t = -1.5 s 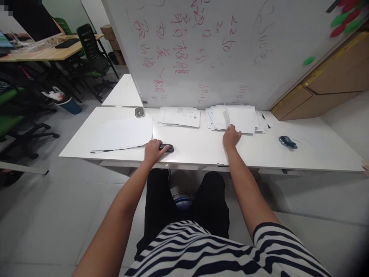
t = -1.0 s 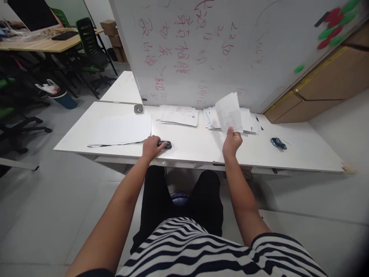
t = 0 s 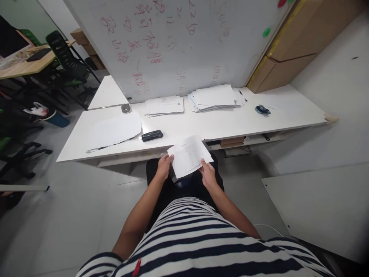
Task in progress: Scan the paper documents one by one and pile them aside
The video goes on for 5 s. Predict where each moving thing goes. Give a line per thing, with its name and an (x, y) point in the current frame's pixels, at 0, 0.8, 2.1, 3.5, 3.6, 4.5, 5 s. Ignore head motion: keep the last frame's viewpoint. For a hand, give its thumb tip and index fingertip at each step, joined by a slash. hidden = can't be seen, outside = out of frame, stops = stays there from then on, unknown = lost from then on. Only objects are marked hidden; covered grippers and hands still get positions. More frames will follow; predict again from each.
white sheets with printed table: (189, 156) (180, 130) (184, 147) (174, 148) (174, 147) (187, 149) (193, 149)
left hand: (174, 155)/(172, 154) (167, 133)/(166, 131) (158, 135)/(156, 134) (163, 138)/(159, 136) (163, 139)/(159, 136) (161, 137)/(158, 136) (161, 136)/(158, 136)
right hand: (202, 159)/(200, 159) (193, 133)/(194, 130) (196, 153)/(196, 150) (184, 150)/(184, 149) (184, 151)/(184, 149) (200, 152)/(200, 151) (206, 153)/(206, 150)

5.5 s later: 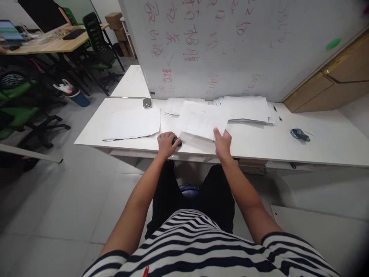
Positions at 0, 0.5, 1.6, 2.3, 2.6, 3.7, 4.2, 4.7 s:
white sheets with printed table: (204, 121) (189, 108) stops
white paper sheets: (246, 109) (246, 109) (249, 108) (234, 102) (215, 146) (216, 153) (217, 142) (211, 144)
left hand: (180, 140)/(178, 138) (178, 139)/(177, 138) (178, 139)/(176, 138) (178, 139)/(175, 138) (178, 138)/(176, 136) (197, 156)/(195, 152) (198, 146)/(196, 142) (199, 145)/(197, 143)
right hand: (216, 129)/(215, 127) (208, 114)/(212, 107) (237, 117)/(236, 114) (240, 116)/(237, 121) (227, 159)/(222, 160) (231, 158)/(229, 152) (225, 142)/(226, 138) (223, 147)/(224, 146)

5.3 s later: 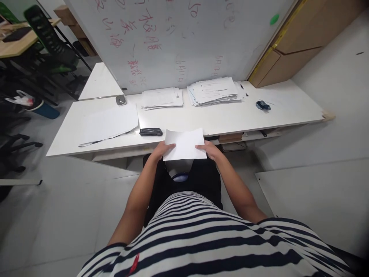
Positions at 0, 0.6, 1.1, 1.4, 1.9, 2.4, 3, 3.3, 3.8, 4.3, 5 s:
white paper sheets: (184, 145) (188, 146) (179, 142) (176, 143) (178, 143) (173, 144) (173, 144) (185, 145) (197, 145) (170, 103) (160, 97)
left hand: (175, 145)/(173, 145) (152, 125)/(153, 131) (151, 123)/(152, 131) (150, 124)/(153, 131) (151, 124)/(153, 132) (155, 127)/(155, 128) (152, 124)/(153, 126) (151, 124)/(152, 126) (150, 125)/(152, 130) stops
right hand: (194, 146)/(194, 143) (199, 146)/(200, 143) (189, 143)/(191, 139) (187, 142)/(188, 139) (188, 142)/(189, 139) (184, 144)/(185, 141) (184, 144)/(185, 143) (196, 145)/(196, 144) (208, 146)/(208, 145) (181, 104)/(182, 102) (201, 98)/(206, 90)

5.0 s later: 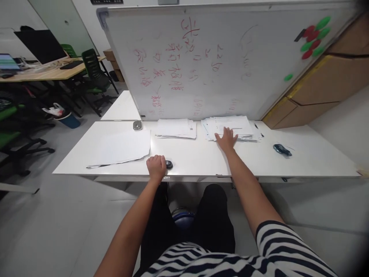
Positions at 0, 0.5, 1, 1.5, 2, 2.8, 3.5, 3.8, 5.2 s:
white paper sheets: (230, 125) (230, 125) (233, 126) (231, 127) (228, 123) (204, 176) (209, 164) (196, 164) (198, 162)
left hand: (162, 158)/(163, 163) (162, 158)/(163, 164) (162, 158)/(163, 163) (162, 158)/(163, 164) (162, 158)/(163, 163) (179, 184)/(177, 178) (185, 169)/(183, 164) (184, 161)/(181, 156) (187, 166)/(186, 164)
right hand: (217, 135)/(222, 128) (221, 136)/(224, 131) (226, 136)/(226, 131) (228, 136)/(228, 132) (233, 136)/(230, 135) (214, 191)/(217, 187) (231, 181)/(231, 170) (213, 163)/(216, 158) (214, 169)/(212, 165)

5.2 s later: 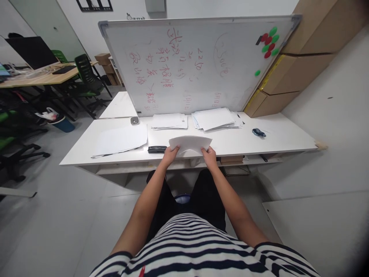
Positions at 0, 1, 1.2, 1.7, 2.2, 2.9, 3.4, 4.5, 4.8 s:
white paper sheets: (190, 145) (186, 160) (183, 162) (179, 162) (178, 161) (199, 163) (183, 126) (170, 121) (170, 121)
left hand: (180, 146)/(180, 146) (160, 143)/(161, 150) (159, 142)/(160, 150) (162, 144)/(162, 145) (161, 142)/(160, 149) stops
right hand: (202, 147)/(201, 146) (198, 163)/(198, 162) (195, 164)/(194, 162) (190, 162)/(189, 161) (190, 163)/(189, 162) (211, 166)/(210, 165) (194, 129)/(195, 128) (209, 132)/(208, 124) (207, 131)/(208, 125)

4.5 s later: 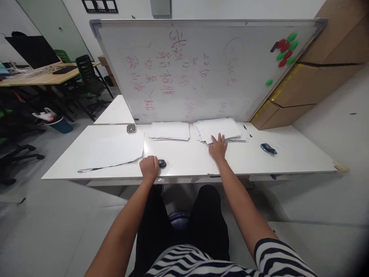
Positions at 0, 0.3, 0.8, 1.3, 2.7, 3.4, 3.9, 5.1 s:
black stapler: (158, 164) (158, 164) (158, 163) (158, 164) (157, 165) (150, 166) (150, 166) (155, 167)
white paper sheets: (219, 129) (219, 129) (218, 129) (218, 130) (216, 131) (190, 167) (194, 155) (199, 184)
left hand: (155, 158)/(156, 162) (156, 158)/(156, 162) (156, 158)/(156, 162) (156, 158)/(155, 162) (156, 159)/(156, 159) (168, 169)/(171, 168) (173, 160)/(170, 164) (157, 162)/(157, 160)
right hand: (212, 146)/(211, 137) (211, 145)/(211, 138) (213, 143)/(211, 142) (215, 142)/(214, 139) (213, 144)/(210, 141) (210, 180)/(212, 175) (210, 161)/(209, 157) (211, 185)/(211, 183)

